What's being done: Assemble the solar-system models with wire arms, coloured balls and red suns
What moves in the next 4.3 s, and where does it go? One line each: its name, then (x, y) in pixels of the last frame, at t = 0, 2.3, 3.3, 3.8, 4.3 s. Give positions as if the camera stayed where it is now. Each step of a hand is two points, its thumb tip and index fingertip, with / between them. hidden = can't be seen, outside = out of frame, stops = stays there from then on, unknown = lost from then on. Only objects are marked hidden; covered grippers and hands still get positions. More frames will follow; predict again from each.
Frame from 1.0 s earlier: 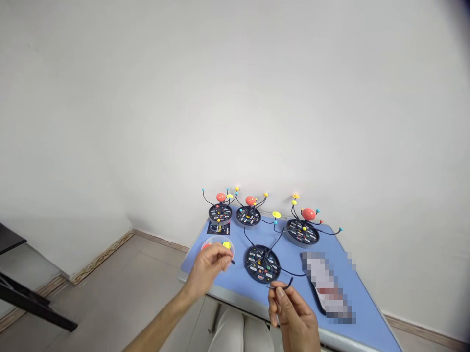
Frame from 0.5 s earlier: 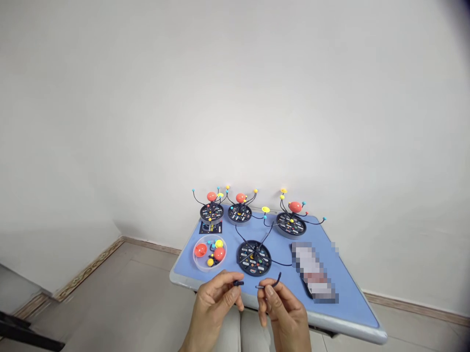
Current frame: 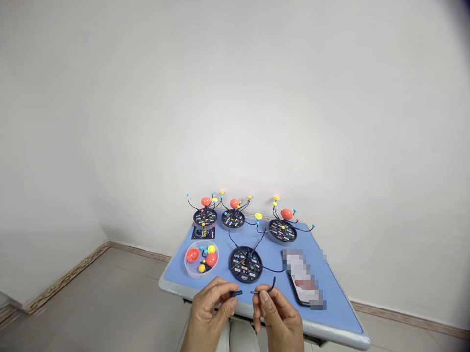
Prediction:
curved black wire arm: (269, 288) hidden (259, 241) (258, 243) hidden
small black plastic connector: (237, 292) (251, 279) (248, 246) (250, 248) hidden
left hand: (235, 298)/(241, 288) (250, 280)/(255, 282) (246, 251)/(250, 245) (247, 251)/(250, 253) (246, 254)/(250, 257)

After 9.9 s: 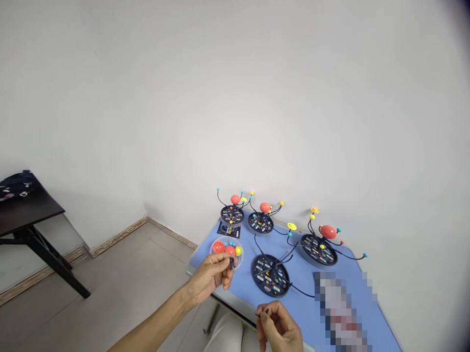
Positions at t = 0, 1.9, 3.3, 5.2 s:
short black wire arm: (266, 313) (281, 331) (283, 313) hidden
small black plastic connector: (231, 263) (259, 321) (253, 307) hidden
left hand: (233, 258)/(236, 264) (256, 319)/(256, 314) (254, 310)/(249, 301) unknown
right hand: (263, 305)/(261, 318) (282, 334)/(274, 333) (284, 314)/(273, 320) unknown

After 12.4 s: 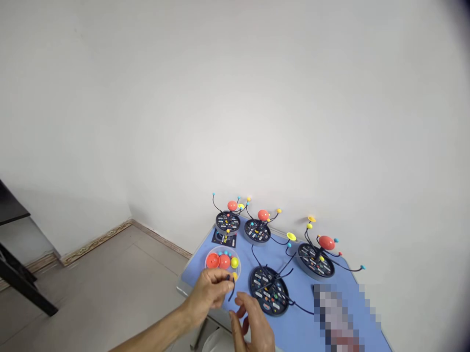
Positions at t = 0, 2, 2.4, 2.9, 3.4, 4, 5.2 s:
short black wire arm: (231, 291) outside outside outside outside outside outside
small black plastic connector: hidden (263, 338) (265, 343) (262, 338) (267, 342) outside outside
left hand: (235, 283)/(228, 289) (266, 346)/(270, 347) (265, 341)/(268, 336) (263, 339)/(265, 330) (264, 344)/(265, 332) outside/(277, 345) outside/(278, 351)
right hand: (235, 311)/(234, 295) outside outside outside outside outside outside

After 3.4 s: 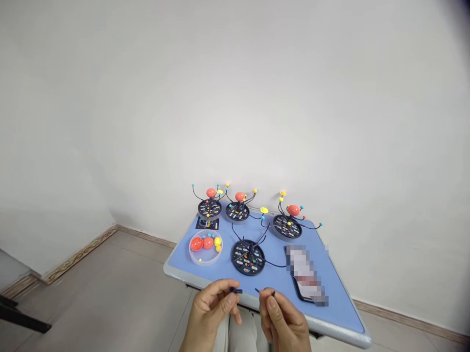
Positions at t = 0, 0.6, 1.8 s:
short black wire arm: (264, 292) (258, 299) (254, 300)
left hand: (234, 292)/(238, 286) (239, 297)/(244, 291) (239, 300)/(243, 294)
right hand: (268, 296)/(257, 295) (257, 299)/(253, 299) (253, 298)/(247, 306)

